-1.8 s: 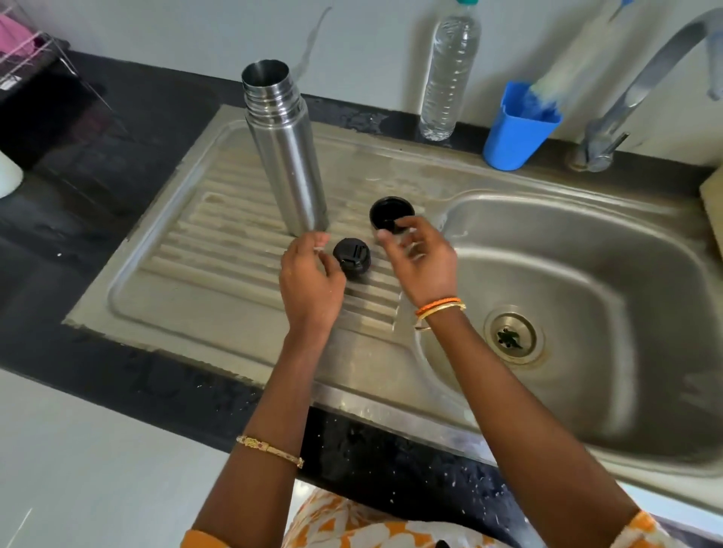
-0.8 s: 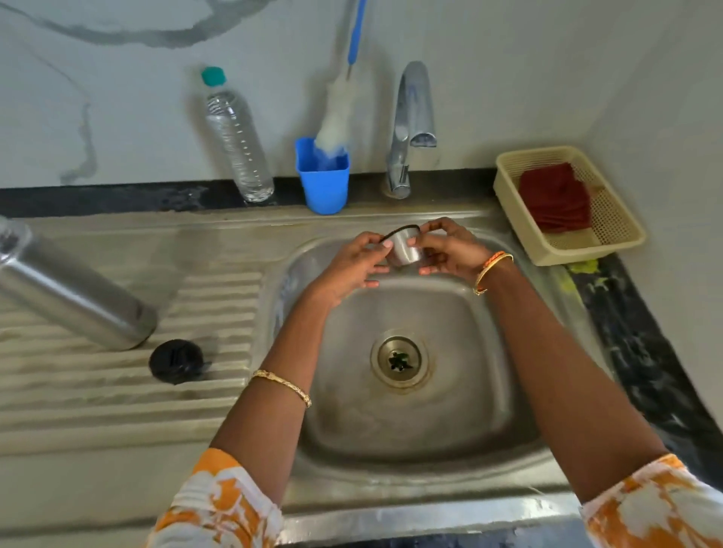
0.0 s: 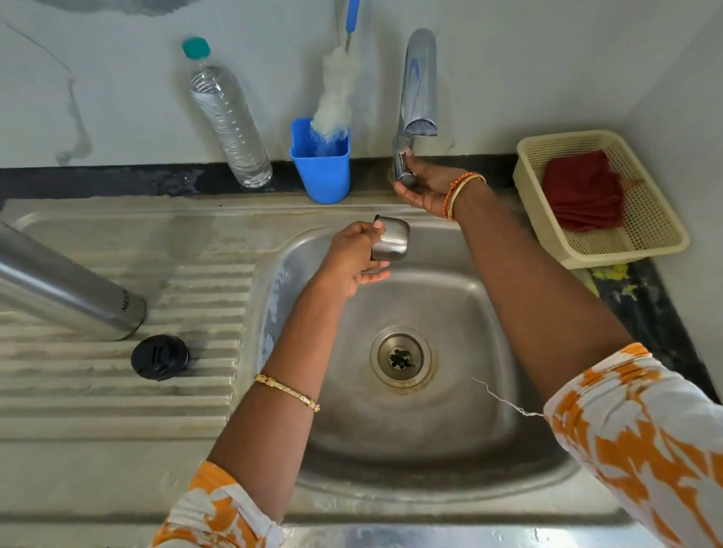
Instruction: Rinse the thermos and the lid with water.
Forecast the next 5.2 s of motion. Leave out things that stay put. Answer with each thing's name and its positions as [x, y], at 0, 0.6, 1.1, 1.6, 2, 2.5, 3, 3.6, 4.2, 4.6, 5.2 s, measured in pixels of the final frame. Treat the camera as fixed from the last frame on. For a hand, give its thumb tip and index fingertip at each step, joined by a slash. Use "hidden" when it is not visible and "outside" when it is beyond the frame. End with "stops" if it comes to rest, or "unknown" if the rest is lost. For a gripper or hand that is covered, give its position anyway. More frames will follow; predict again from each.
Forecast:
steel cup lid with black lining: [391, 237] [399, 260] [404, 254] [387, 268] [387, 266] [387, 263] [395, 251] [405, 263] [390, 270] [399, 260] [389, 299]
left hand: [382, 222]/[385, 232] [392, 243]/[397, 246] [386, 256]/[398, 257] [377, 264]/[391, 260] [370, 261]/[383, 258] [388, 249]/[405, 245] [377, 274]/[393, 259] [403, 246]/[400, 253] [381, 253]/[378, 254] [385, 253]/[385, 264] [372, 281]/[375, 284]
right hand: [400, 151]/[397, 169] [432, 232]/[424, 221] [387, 277]/[379, 268] [395, 247]/[381, 248] [378, 268]/[376, 240] [414, 296]/[401, 241] [386, 289]/[388, 243] [421, 240]/[420, 265] [415, 193]/[419, 183] [401, 149]/[407, 151] [377, 298]/[399, 279]

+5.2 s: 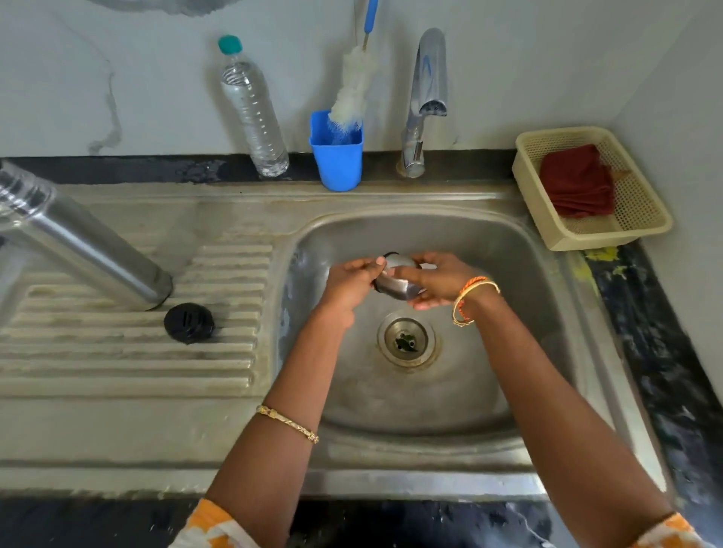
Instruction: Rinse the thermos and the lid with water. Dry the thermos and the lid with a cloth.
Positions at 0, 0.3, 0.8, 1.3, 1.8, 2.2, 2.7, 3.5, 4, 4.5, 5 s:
steel cup lid with black lining: [398, 277] [386, 297] [253, 261] [205, 271] stops
black thermos stopper: [189, 323] [189, 323] [188, 324] [176, 320] [172, 324] stops
folded red cloth: [577, 181] [577, 181] [577, 181] [577, 181] [577, 181] [577, 181] [577, 181] [570, 164] [638, 134] [516, 283] [339, 330]
left hand: [383, 259]/[385, 262] [325, 275]/[326, 290] [209, 321]/[155, 304] [194, 323]/[158, 313] [200, 333]/[150, 314] [218, 312]/[191, 280] [414, 268]/[418, 264] [536, 166]/[548, 166] [594, 100]/[558, 101] [488, 240]/[485, 267] [188, 320]/[194, 304]
right hand: [388, 272]/[407, 259] [377, 295]/[395, 284] [236, 289]/[260, 249] [200, 300]/[208, 257] [209, 308]/[218, 246] [271, 276]/[267, 276] [545, 243]/[538, 247] [558, 183]/[567, 170] [676, 133]/[666, 119] [520, 258]/[499, 244] [331, 313]/[347, 306]

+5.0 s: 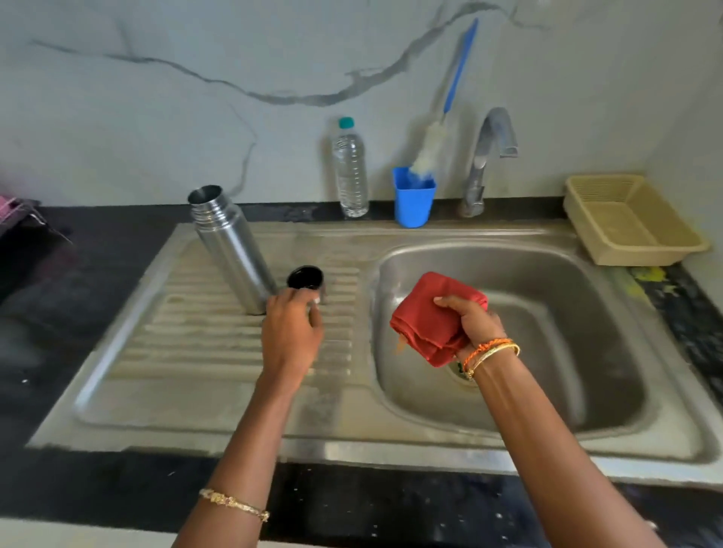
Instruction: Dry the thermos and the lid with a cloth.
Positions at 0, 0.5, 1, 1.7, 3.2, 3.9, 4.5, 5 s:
steel cup lid with black lining: [306, 281] [309, 281] [325, 280] [317, 276] [324, 233] [292, 260] [304, 269] [315, 254]
folded red cloth: [435, 318] [363, 303] [343, 264] [316, 260] [334, 237] [306, 268] [314, 278] [330, 281]
left hand: [311, 310]/[314, 299] [314, 292]/[309, 284] [309, 266]/[319, 268] [302, 267]/[310, 259] [305, 251]/[315, 242] [293, 262]/[296, 250] [285, 271]/[285, 258] [301, 263]/[301, 250]
right hand: [428, 303]/[439, 301] [363, 285]/[376, 284] [341, 269]/[347, 246] [332, 277]/[311, 245] [344, 252]/[341, 204] [308, 301]/[284, 264] [324, 285]/[312, 231] [333, 285]/[322, 254]

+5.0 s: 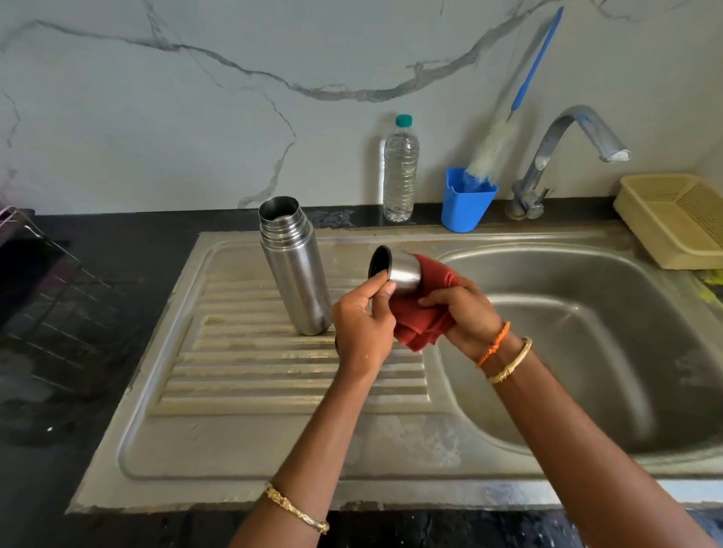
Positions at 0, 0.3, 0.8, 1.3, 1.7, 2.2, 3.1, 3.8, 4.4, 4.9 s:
steel cup lid with black lining: [395, 270] [374, 275] [365, 290] stops
black thermos stopper: [361, 342] [361, 342] [361, 342] [361, 342] [357, 340] [415, 334] [447, 349] [456, 326] [427, 321] [423, 320]
folded red cloth: [426, 303] [448, 301] [462, 313] [463, 340] [466, 351] [440, 325] [472, 341] [482, 330] [452, 306] [461, 350]
left hand: [385, 282]/[381, 267] [367, 289]/[380, 281] [357, 305]/[366, 307] [355, 357]/[341, 327] [378, 352]/[346, 330] [441, 344]/[422, 307] [454, 357]/[441, 334] [443, 335]/[448, 323] [442, 325]/[420, 295] [421, 336]/[406, 316]
right hand: [424, 306]/[411, 273] [458, 305]/[446, 288] [473, 317]/[469, 298] [471, 341]/[466, 319] [474, 353]/[470, 330] [455, 356]/[435, 308] [483, 331]/[431, 316] [487, 331]/[463, 282] [468, 327]/[436, 295] [476, 349]/[443, 306]

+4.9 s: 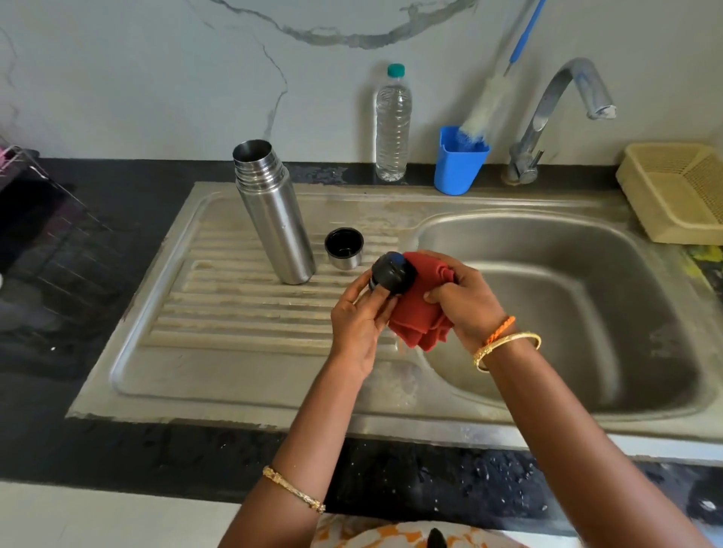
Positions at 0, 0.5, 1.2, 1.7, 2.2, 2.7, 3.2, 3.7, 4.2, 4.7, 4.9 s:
steel thermos flask: [275, 215] [275, 215] [275, 215] [275, 215] [276, 213] [275, 210] [433, 334] [498, 332] [490, 345] [487, 355] [492, 354]
black thermos stopper: [392, 272] [383, 293] [337, 280] [336, 288] stops
folded red cloth: [423, 301] [410, 294] [429, 306] [432, 302] [421, 289] [417, 301] [513, 291] [544, 284] [531, 288] [511, 311] [517, 306]
left hand: [389, 287]/[378, 268] [400, 310]/[373, 265] [358, 298]/[330, 273] [365, 298]/[328, 268] [321, 221]/[240, 183] [306, 213]/[259, 181] [471, 315]/[455, 292] [516, 259]/[524, 285] [496, 267]/[516, 302] [488, 285]/[510, 316] [484, 277]/[510, 314]
right hand: [436, 300]/[409, 258] [421, 311]/[392, 266] [439, 312]/[431, 270] [441, 306]/[434, 266] [430, 290]/[422, 251] [427, 303]/[423, 269] [525, 304]/[539, 252] [551, 316]/[536, 258] [543, 318]/[516, 268] [523, 337]/[490, 300] [530, 332]/[495, 300]

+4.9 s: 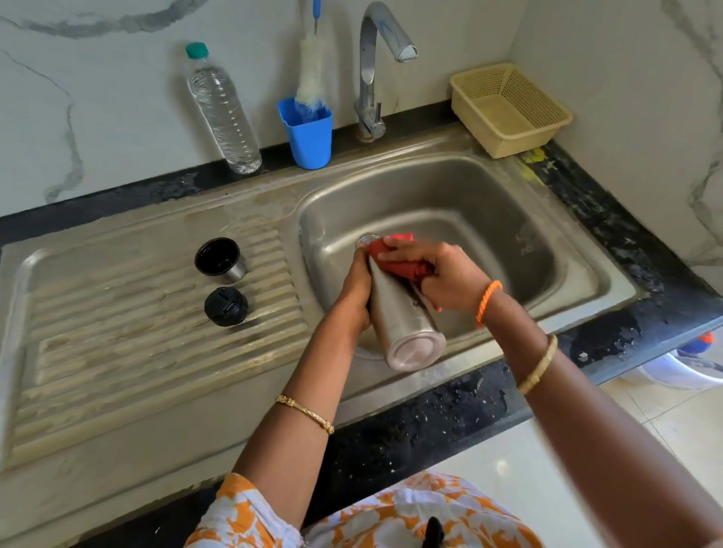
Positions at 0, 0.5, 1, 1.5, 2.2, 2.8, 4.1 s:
steel thermos flask: [400, 307] [385, 273] [378, 284] [362, 262] [365, 258] [371, 255] [398, 233]
folded red cloth: [400, 259] [396, 233] [405, 264] [380, 248] [362, 193] [370, 175] [399, 142]
left hand: [367, 241]/[402, 266] [345, 209]/[381, 229] [357, 220]/[393, 242] [329, 198]/[374, 212] [328, 185]/[354, 190] [362, 184]/[355, 186] [358, 154]/[384, 158]
right hand: [418, 278]/[379, 261] [411, 258]/[374, 229] [421, 286]/[383, 244] [387, 282]/[355, 246] [375, 230]/[342, 193] [390, 210]/[354, 163] [420, 177]/[381, 127]

